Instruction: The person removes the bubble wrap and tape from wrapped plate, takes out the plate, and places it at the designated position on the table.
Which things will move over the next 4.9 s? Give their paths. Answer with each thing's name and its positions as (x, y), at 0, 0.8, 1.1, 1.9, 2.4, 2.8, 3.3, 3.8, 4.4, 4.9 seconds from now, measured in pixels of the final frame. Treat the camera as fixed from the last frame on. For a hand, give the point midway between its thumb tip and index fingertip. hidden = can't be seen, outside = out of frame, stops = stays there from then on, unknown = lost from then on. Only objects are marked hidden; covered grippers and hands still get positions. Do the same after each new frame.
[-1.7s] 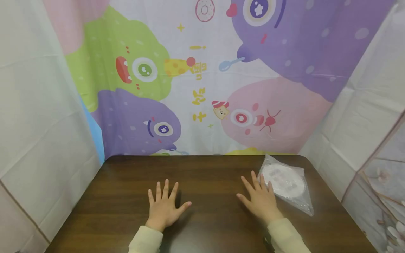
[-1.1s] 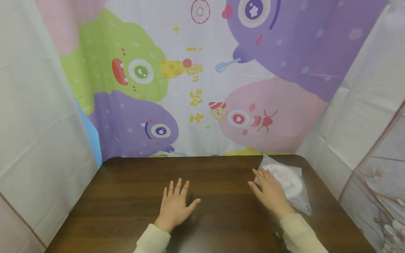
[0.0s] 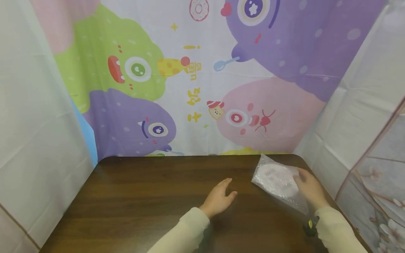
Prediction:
white plate with printed pattern: (278, 180) (278, 180) (279, 180) (278, 180) (276, 179) (275, 180) (271, 181) (266, 181) (259, 183) (251, 184)
clear bubble wrap sheet: (280, 183) (280, 183) (280, 183) (279, 183) (277, 182) (276, 183) (273, 183) (268, 184) (260, 186) (252, 186)
left hand: (231, 182) (248, 182) (251, 183) (254, 183) (252, 182) (251, 182) (249, 182) (242, 183) (233, 185) (225, 186)
right hand: (290, 169) (293, 172) (291, 175) (290, 178) (289, 182) (288, 182) (285, 181) (280, 181) (272, 181) (265, 182)

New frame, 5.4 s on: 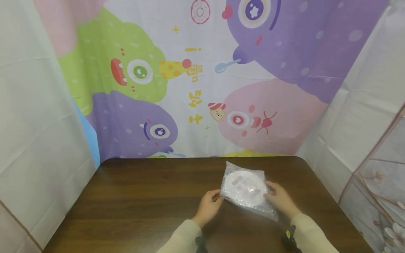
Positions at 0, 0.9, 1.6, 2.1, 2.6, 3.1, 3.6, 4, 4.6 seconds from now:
white plate with printed pattern: (244, 188) (232, 192) (222, 195) (217, 198) (216, 199) stops
clear bubble wrap sheet: (246, 190) (233, 194) (223, 197) (218, 200) (217, 201) stops
left hand: (219, 191) (207, 194) (196, 196) (190, 197) (193, 193) (192, 195) stops
right hand: (260, 184) (248, 187) (238, 190) (233, 194) (232, 190) (230, 192) (229, 186) (218, 198) (214, 210)

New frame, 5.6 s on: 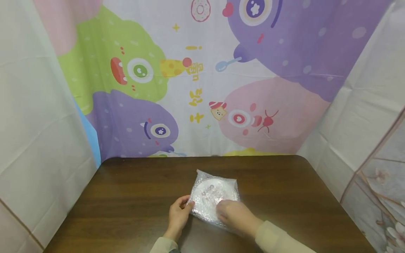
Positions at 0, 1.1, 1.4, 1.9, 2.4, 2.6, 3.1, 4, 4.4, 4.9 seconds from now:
right hand: (217, 210) (219, 208) (218, 207) (217, 203) (215, 199) (216, 198) (218, 195) (220, 190) (222, 186) (226, 173)

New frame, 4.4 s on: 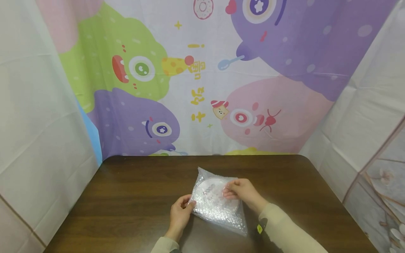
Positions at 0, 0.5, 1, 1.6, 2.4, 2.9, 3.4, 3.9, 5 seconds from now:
strip of clear tape: hidden (225, 174) (226, 168) (227, 161) (231, 150) stops
right hand: (223, 185) (227, 172) (230, 167) (228, 171) (227, 168) (227, 172) (227, 174) (230, 180) (229, 191)

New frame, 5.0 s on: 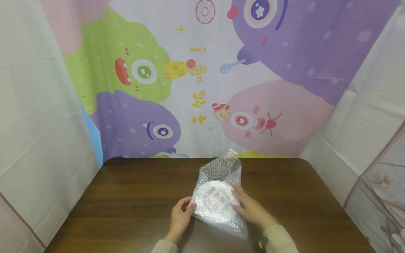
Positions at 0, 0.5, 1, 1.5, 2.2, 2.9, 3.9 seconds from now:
clear bubble wrap sheet: (219, 196) (218, 196) (217, 197) (217, 199) (215, 204) stops
left hand: (193, 197) (192, 196) (191, 196) (185, 197) (189, 214) (190, 224) (197, 214)

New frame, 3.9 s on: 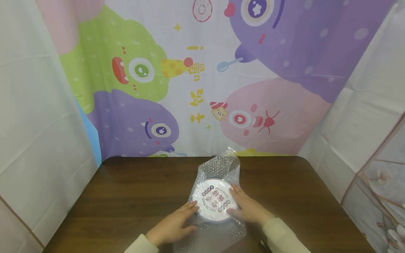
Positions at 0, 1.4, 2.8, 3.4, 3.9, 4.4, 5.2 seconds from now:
clear bubble wrap sheet: (213, 204) (212, 204) (206, 204) (203, 204) stops
left hand: (195, 212) (186, 204) (167, 206) (160, 206) (157, 203) (155, 192) (183, 204)

